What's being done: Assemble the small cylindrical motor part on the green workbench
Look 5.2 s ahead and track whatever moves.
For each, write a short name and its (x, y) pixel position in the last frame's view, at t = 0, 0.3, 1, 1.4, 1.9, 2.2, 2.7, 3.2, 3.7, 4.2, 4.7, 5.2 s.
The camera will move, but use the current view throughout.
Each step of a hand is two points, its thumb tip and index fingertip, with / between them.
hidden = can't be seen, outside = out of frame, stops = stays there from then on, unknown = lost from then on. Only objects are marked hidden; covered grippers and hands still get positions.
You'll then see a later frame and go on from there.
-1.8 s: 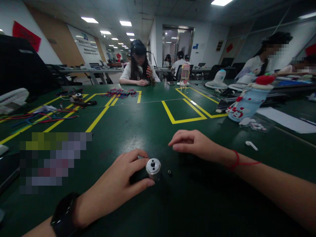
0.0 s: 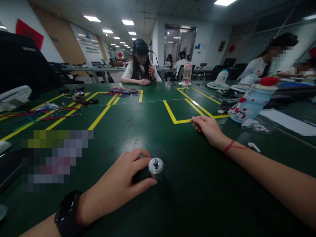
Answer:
small metal nut: (156, 162) (156, 162) (167, 163) (176, 171) (176, 171) (176, 171) (163, 157) (156, 163) (156, 163) (156, 163) (164, 150) (173, 172)
left hand: (155, 180)/(157, 169) (157, 185)/(160, 174) (152, 179)/(154, 169) (156, 179)/(158, 169) (159, 181)/(161, 172) (162, 183)/(164, 173) (158, 181)/(159, 171) (156, 180)/(159, 170) (157, 182)/(160, 172) (150, 182)/(154, 170) (160, 180)/(162, 170) (158, 179)/(159, 171)
right hand: (192, 117)/(190, 122) (186, 127)/(186, 131) (167, 168)/(164, 163) (177, 174)/(169, 164) (192, 122)/(190, 125) (189, 137)/(187, 135) (167, 161)/(167, 157) (180, 127)/(181, 131) (190, 121)/(188, 125) (153, 173)/(151, 161) (170, 155)/(166, 152) (178, 178)/(173, 174)

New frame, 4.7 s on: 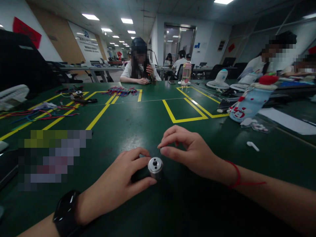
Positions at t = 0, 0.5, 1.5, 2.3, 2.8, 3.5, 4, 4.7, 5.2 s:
small metal nut: (159, 149) (168, 172) (147, 162) (147, 162) (147, 162) (154, 152) (168, 170) (169, 172) (156, 155)
left hand: (154, 180)/(157, 170) (151, 180)/(153, 171) (148, 183)/(151, 173) (142, 183)/(145, 172) (146, 180)/(148, 171) (148, 179)/(150, 169) (152, 175)/(155, 167) (153, 179)/(155, 170) (145, 179)/(148, 170)
right hand: (163, 154)/(159, 151) (172, 178)/(167, 174) (173, 172)/(168, 162) (155, 148)/(155, 148) (187, 117)/(187, 121) (154, 157)/(152, 153) (170, 174)/(166, 169) (189, 120)/(188, 122) (157, 160)/(155, 156)

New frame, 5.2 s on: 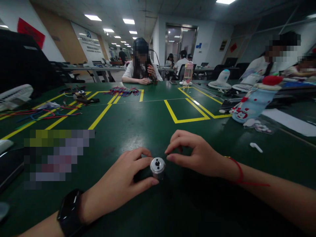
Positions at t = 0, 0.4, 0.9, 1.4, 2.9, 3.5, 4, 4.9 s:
small metal nut: (166, 155) (162, 161) (160, 162) (160, 162) (160, 162) (178, 174) (154, 164) (160, 164)
left hand: (156, 180)/(158, 171) (161, 180)/(164, 169) (161, 179)/(163, 170) (159, 181)/(162, 171) (164, 181)/(166, 171) (162, 180)/(164, 171) (153, 182)/(157, 170) (157, 185)/(160, 175)
right hand: (168, 160)/(166, 156) (167, 165)/(162, 161) (185, 126)/(184, 133) (183, 130)/(182, 135) (193, 127)/(191, 129) (185, 182)/(179, 174) (155, 170)/(152, 165) (190, 121)/(188, 127)

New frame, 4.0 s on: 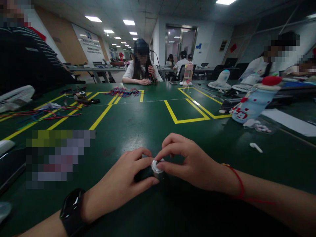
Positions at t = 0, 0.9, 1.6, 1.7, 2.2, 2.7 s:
small metal nut: (157, 162) (162, 162) (174, 163) (181, 171) (183, 173) (183, 173)
left hand: (156, 179)/(160, 168) (160, 181)/(163, 173) (160, 182)/(163, 172) (162, 179)/(165, 170) (165, 176)/(168, 167) (167, 180)/(170, 171)
right hand: (159, 167)/(156, 163) (191, 122)/(188, 127) (178, 167)/(174, 163) (186, 177)/(180, 173) (189, 144)/(184, 140) (197, 126)/(195, 129)

